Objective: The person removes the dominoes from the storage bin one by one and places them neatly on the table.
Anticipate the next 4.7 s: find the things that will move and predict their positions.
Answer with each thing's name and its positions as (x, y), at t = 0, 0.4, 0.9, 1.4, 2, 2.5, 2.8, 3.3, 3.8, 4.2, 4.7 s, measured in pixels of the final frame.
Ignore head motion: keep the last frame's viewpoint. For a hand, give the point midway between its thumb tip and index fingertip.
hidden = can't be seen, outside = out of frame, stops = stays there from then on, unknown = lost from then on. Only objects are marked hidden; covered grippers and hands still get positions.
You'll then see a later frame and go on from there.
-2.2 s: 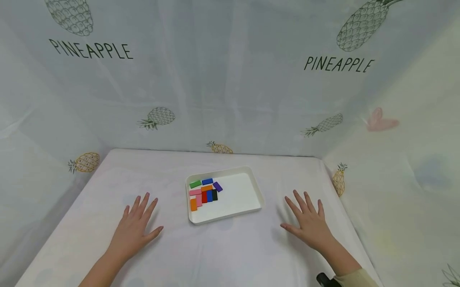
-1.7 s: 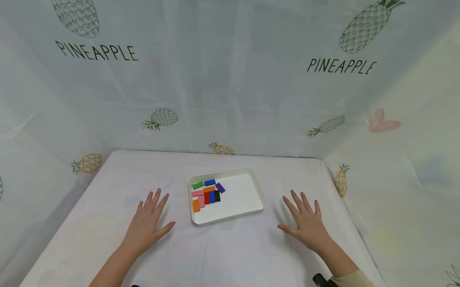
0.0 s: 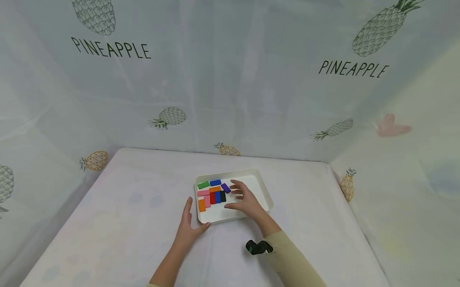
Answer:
black domino: (224, 196) (224, 196) (224, 196) (224, 196) (223, 197) (224, 197) (227, 197) (247, 200) (267, 201) (278, 200) (282, 201)
right hand: (228, 195) (224, 197) (223, 199) (223, 200) (224, 201) (224, 200) (228, 200) (249, 203) (270, 204) (281, 202) (285, 204)

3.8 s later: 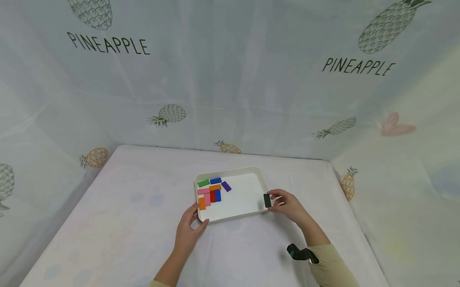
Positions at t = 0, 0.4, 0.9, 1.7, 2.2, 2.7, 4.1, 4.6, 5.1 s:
black domino: (267, 200) (278, 200) (283, 200) (284, 204) stops
right hand: (270, 204) (281, 202) (286, 204) (287, 207) (286, 208) (286, 207) (246, 196) (226, 198) (218, 198)

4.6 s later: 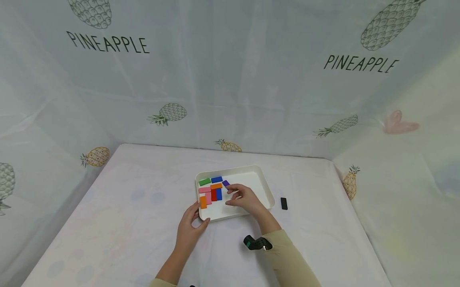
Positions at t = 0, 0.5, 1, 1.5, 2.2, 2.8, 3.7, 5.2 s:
blue domino: (219, 195) (219, 195) (219, 195) (220, 194) (219, 195) (219, 196) (221, 203) (269, 199)
right hand: (226, 197) (219, 197) (219, 198) (219, 198) (219, 198) (220, 199) (221, 205) (272, 202)

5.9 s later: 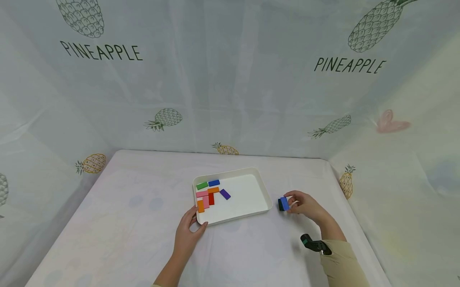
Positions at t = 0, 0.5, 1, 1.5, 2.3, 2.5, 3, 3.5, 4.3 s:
right hand: (289, 206) (295, 207) (295, 208) (293, 208) (292, 208) (293, 209) (293, 207) (276, 200) (233, 201)

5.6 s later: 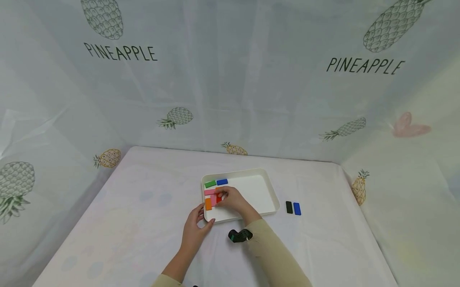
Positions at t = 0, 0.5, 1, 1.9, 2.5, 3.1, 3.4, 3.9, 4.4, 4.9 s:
pink domino: (213, 200) (213, 200) (213, 201) (223, 202) (240, 197) (265, 196) (279, 198) (295, 204) (305, 209) (307, 211)
right hand: (214, 202) (214, 203) (214, 204) (223, 206) (241, 201) (267, 200) (281, 202) (298, 209) (308, 213) (311, 215)

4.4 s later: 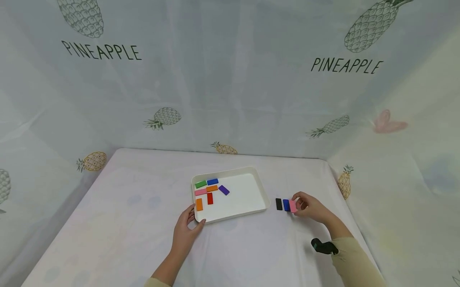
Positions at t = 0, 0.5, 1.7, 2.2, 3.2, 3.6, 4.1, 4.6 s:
right hand: (296, 209) (299, 211) (298, 208) (298, 209) (297, 209) (299, 208) (276, 202) (251, 197)

